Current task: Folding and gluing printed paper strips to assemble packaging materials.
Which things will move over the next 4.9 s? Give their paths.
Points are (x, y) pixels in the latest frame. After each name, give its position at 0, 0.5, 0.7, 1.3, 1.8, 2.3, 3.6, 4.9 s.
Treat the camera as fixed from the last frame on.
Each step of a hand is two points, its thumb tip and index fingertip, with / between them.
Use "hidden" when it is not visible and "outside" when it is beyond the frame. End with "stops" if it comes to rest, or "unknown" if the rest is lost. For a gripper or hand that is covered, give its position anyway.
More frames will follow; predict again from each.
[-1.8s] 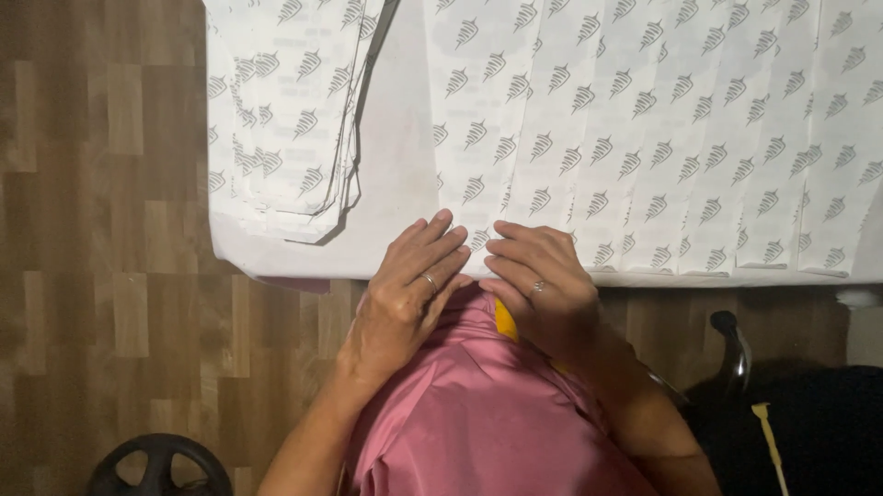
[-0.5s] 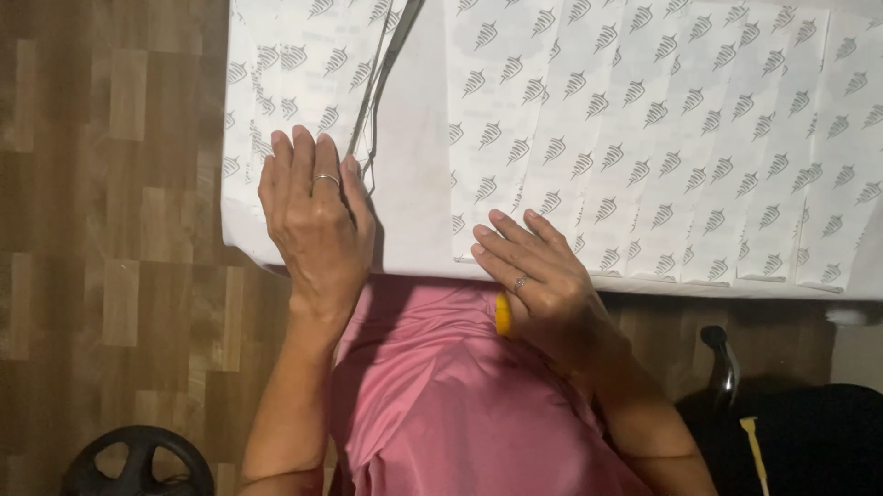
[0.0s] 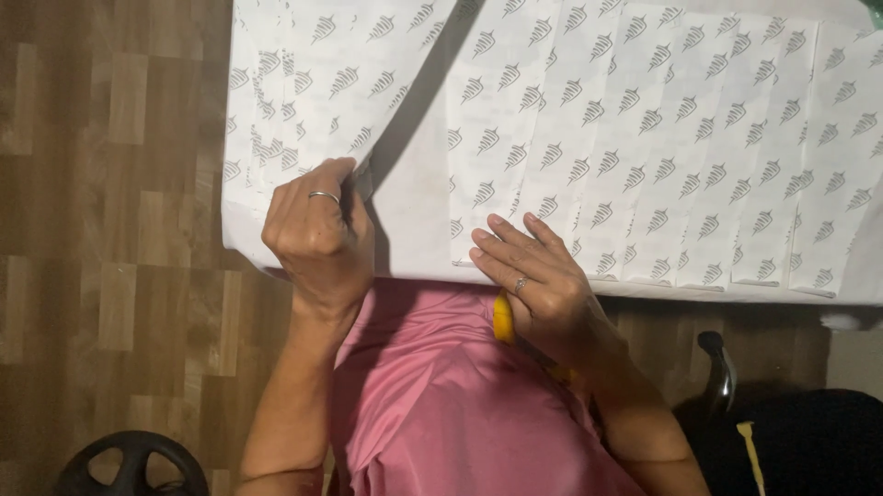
white printed paper strip: (370, 76) (445, 111) (436, 113) (436, 121) (433, 125) (434, 127) (426, 116) (426, 116)
left hand: (343, 166)/(350, 167) (434, 220)/(440, 208) (437, 231)/(443, 213) (418, 257)/(411, 250) (406, 263)/(407, 258) (409, 251)/(401, 254) (789, 278)/(815, 273) (767, 285)/(780, 278)
right hand: (507, 265)/(471, 257) (506, 266)/(472, 255) (502, 267)/(471, 256) (468, 263)/(451, 257) (424, 271)/(425, 265) (427, 255)/(435, 263) outside outside

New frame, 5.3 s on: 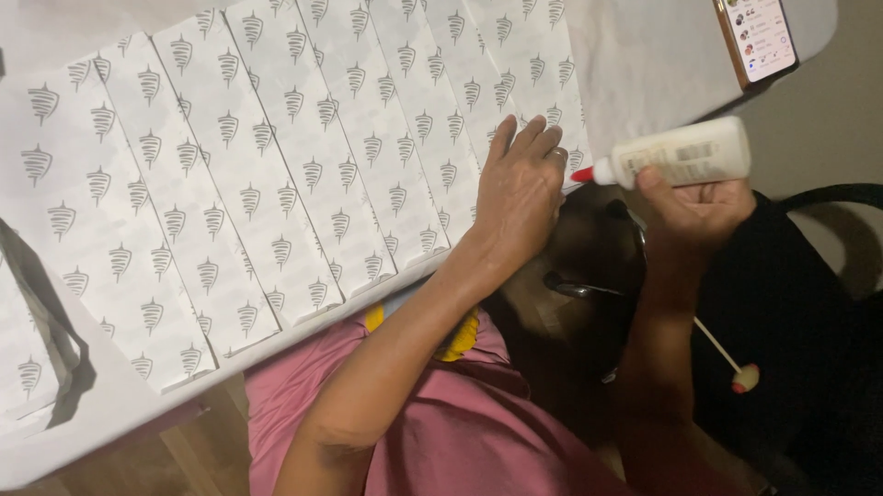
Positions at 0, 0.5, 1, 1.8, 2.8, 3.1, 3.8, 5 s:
white glue bottle with red tip: (673, 156) (707, 157) (683, 156) (682, 155) (591, 185) (650, 169) (658, 170) (576, 205)
left hand: (547, 188)/(549, 176) (573, 194)/(558, 163) (547, 164)/(555, 162) (527, 171)/(547, 170) (511, 227)/(505, 184) (515, 201)/(505, 186) (484, 185)/(498, 180) (464, 235)/(460, 217)
right hand: (647, 164)/(663, 158) (678, 165)/(710, 164) (657, 168)/(684, 155) (654, 165)/(677, 152) (560, 199)/(599, 175) (624, 183)/(643, 177) (632, 186)/(664, 172) (538, 234)/(586, 197)

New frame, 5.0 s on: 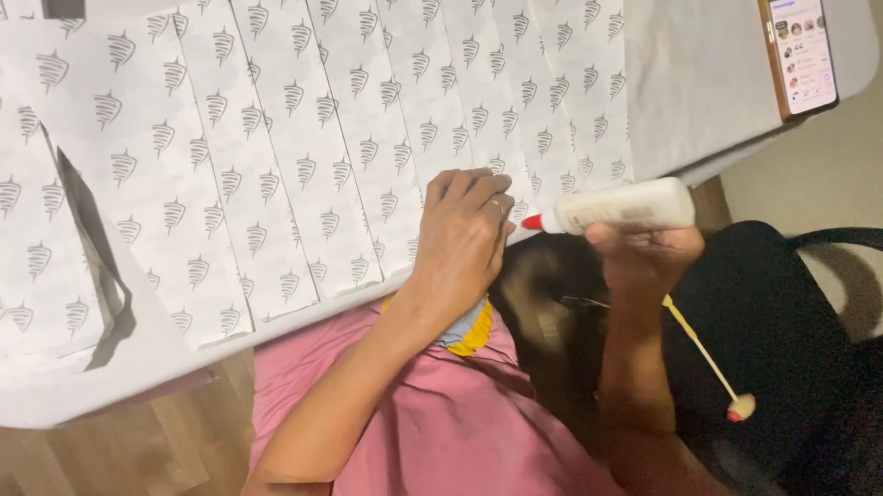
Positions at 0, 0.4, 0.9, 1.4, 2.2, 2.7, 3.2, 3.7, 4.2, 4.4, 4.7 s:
white glue bottle with red tip: (618, 208) (640, 197) (582, 215) (558, 216) (607, 208) (510, 229) (534, 222) (502, 231) (496, 223) (456, 239) (415, 254)
left hand: (510, 224)/(508, 205) (493, 216)/(511, 205) (463, 251)/(460, 237) (464, 258)/(460, 228) (434, 232)/(452, 228) (404, 284)/(397, 247) (400, 272)/(396, 246) (381, 251)/(399, 245) (344, 278)/(340, 274) (348, 304)/(338, 275) (346, 313)/(335, 275)
right hand: (577, 232)/(628, 201) (606, 217)/(639, 195) (561, 233)/(602, 208) (523, 244)/(552, 209) (594, 221)/(613, 242) (484, 256)/(517, 226) (501, 255)/(525, 227) (479, 256)/(513, 223) (475, 254)/(512, 212) (436, 265)/(462, 236) (384, 284)/(414, 241)

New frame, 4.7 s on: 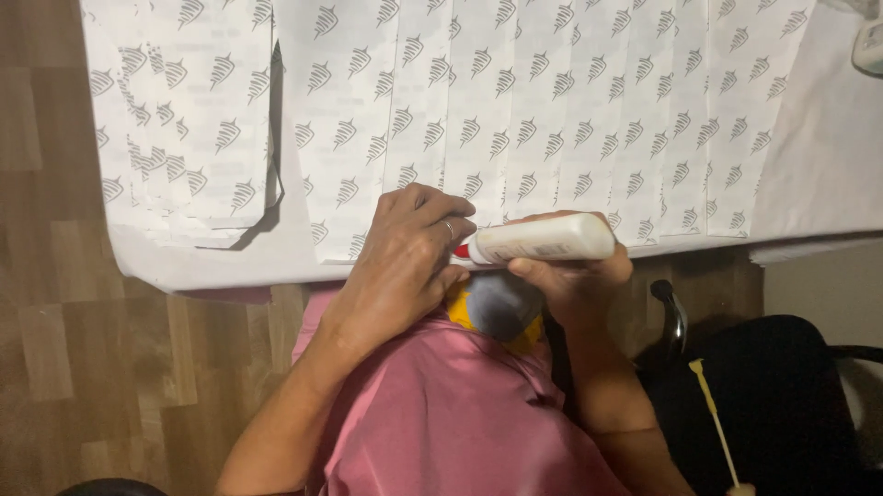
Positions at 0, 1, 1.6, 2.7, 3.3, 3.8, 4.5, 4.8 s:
white glue bottle with red tip: (541, 240) (605, 249) (465, 234) (548, 238) (403, 231) (456, 229) (555, 215) (769, 196)
left hand: (464, 274)/(469, 236) (440, 233)/(447, 236) (396, 273)/(402, 233) (353, 235)/(366, 235) (326, 285)/(328, 231) (329, 256)/(329, 232) (312, 256)/(337, 231) (375, 241)/(411, 215)
right hand: (502, 259)/(542, 227) (551, 267)/(585, 237) (439, 256)/(476, 219) (519, 259)/(554, 229) (381, 255)/(408, 213) (435, 253)/(467, 221) (537, 236)/(565, 199) (782, 202)/(808, 185)

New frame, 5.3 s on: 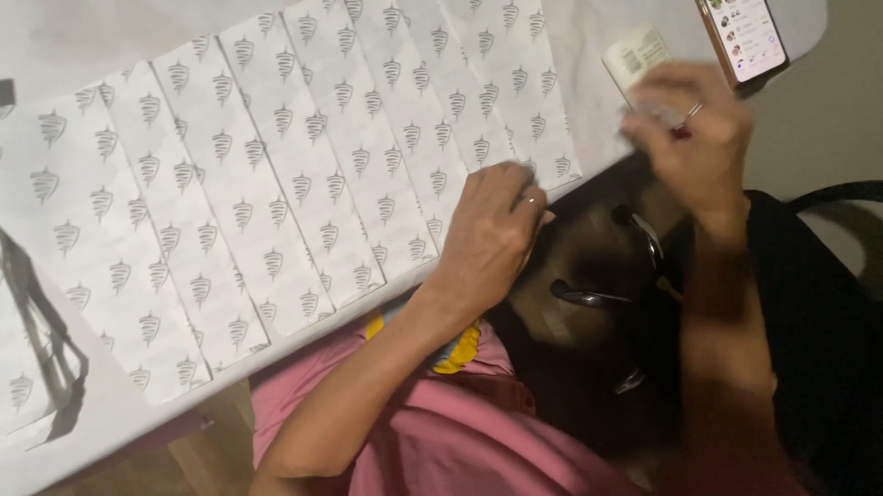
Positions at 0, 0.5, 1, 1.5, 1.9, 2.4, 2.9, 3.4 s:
left hand: (545, 202)/(529, 210) (544, 184)/(548, 177) (553, 185)/(548, 183) (556, 182)/(551, 178) (535, 199)/(540, 191) (529, 183)/(546, 171) (534, 177)/(541, 168) (519, 190)/(540, 187)
right hand: (632, 110)/(637, 95) (575, 175)/(579, 163) (579, 169)/(583, 164) (584, 168)/(586, 171) (582, 159)/(587, 161) (570, 159)/(581, 137) (578, 155)/(580, 138) (585, 146)/(573, 135)

